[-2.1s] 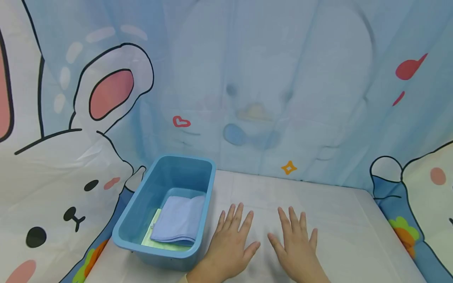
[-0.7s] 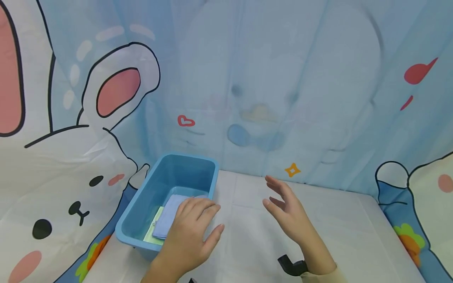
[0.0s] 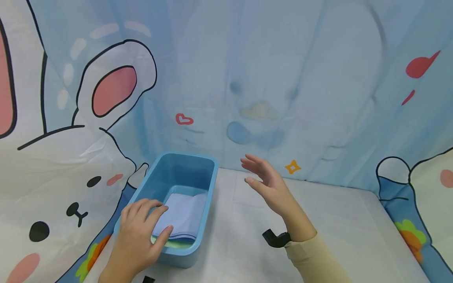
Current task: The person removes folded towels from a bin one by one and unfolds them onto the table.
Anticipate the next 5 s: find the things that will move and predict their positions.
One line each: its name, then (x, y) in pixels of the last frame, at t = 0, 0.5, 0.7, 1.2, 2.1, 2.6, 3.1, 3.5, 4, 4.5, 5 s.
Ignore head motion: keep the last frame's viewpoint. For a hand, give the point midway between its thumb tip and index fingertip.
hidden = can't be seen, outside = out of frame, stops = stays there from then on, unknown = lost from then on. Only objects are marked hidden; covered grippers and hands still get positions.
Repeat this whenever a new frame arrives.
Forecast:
left hand: (185, 217) (172, 230) (170, 235) (167, 242) stops
right hand: (258, 167) (239, 155) (233, 152) (215, 138) (190, 140) (180, 154) (174, 154) (178, 169) (189, 184) (196, 189) (195, 194)

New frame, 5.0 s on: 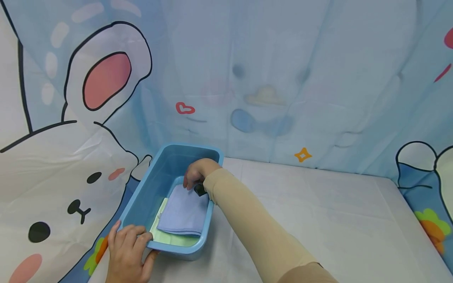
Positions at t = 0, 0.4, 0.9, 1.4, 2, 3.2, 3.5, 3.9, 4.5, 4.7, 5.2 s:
light blue towel: (183, 210) (183, 206) (183, 199) (181, 193) (180, 179) (215, 168) (235, 180) (250, 194) (250, 241) (243, 260) (254, 249)
right hand: (199, 187) (196, 181) (190, 176) (187, 170) (187, 158) (234, 141) (256, 155) (272, 169) (263, 212) (264, 222) (274, 215)

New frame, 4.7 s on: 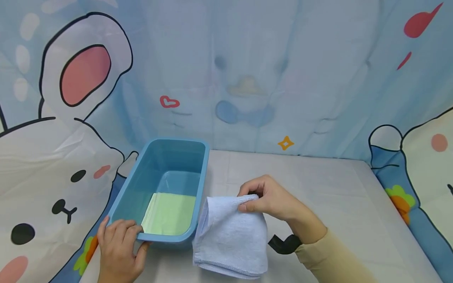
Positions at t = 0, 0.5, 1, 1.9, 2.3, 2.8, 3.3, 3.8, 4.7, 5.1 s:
light blue towel: (231, 237) (243, 232) (250, 226) (256, 221) (256, 220) (256, 220) (256, 219) (257, 220) (260, 223) (267, 223)
left hand: (161, 231) (161, 231) (160, 230) (175, 228) (217, 237) (260, 247) (269, 260) (267, 262) unknown
right hand: (251, 206) (262, 201) (270, 199) (273, 188) (269, 182) (261, 180) (260, 184) (264, 186) (300, 196) (314, 203)

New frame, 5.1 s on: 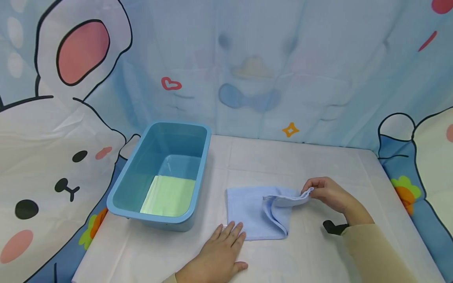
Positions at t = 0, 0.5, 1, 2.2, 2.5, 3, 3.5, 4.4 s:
light blue towel: (266, 211) (285, 216) (285, 216) (281, 216) (280, 215) (280, 216) (278, 218) (267, 220)
left hand: (259, 245) (259, 245) (259, 244) (273, 253) (272, 242) (269, 223) (264, 211) (257, 188)
right hand: (315, 193) (329, 197) (332, 188) (307, 189) (308, 193) (311, 197) (314, 205) (300, 220)

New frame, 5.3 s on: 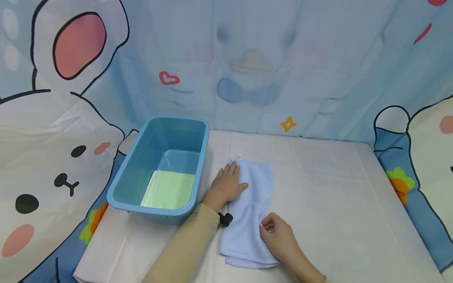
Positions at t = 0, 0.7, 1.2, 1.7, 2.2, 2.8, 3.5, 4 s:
right hand: (274, 223) (292, 225) (279, 196) (238, 202) (236, 207) (246, 202) (265, 194) (280, 189)

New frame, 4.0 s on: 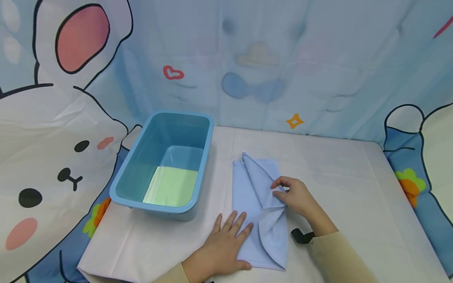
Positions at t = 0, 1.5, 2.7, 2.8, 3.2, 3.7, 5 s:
light blue towel: (260, 212) (286, 214) (291, 218) stops
right hand: (284, 189) (340, 205) (351, 214) (352, 213) (352, 222) (359, 227) (293, 202)

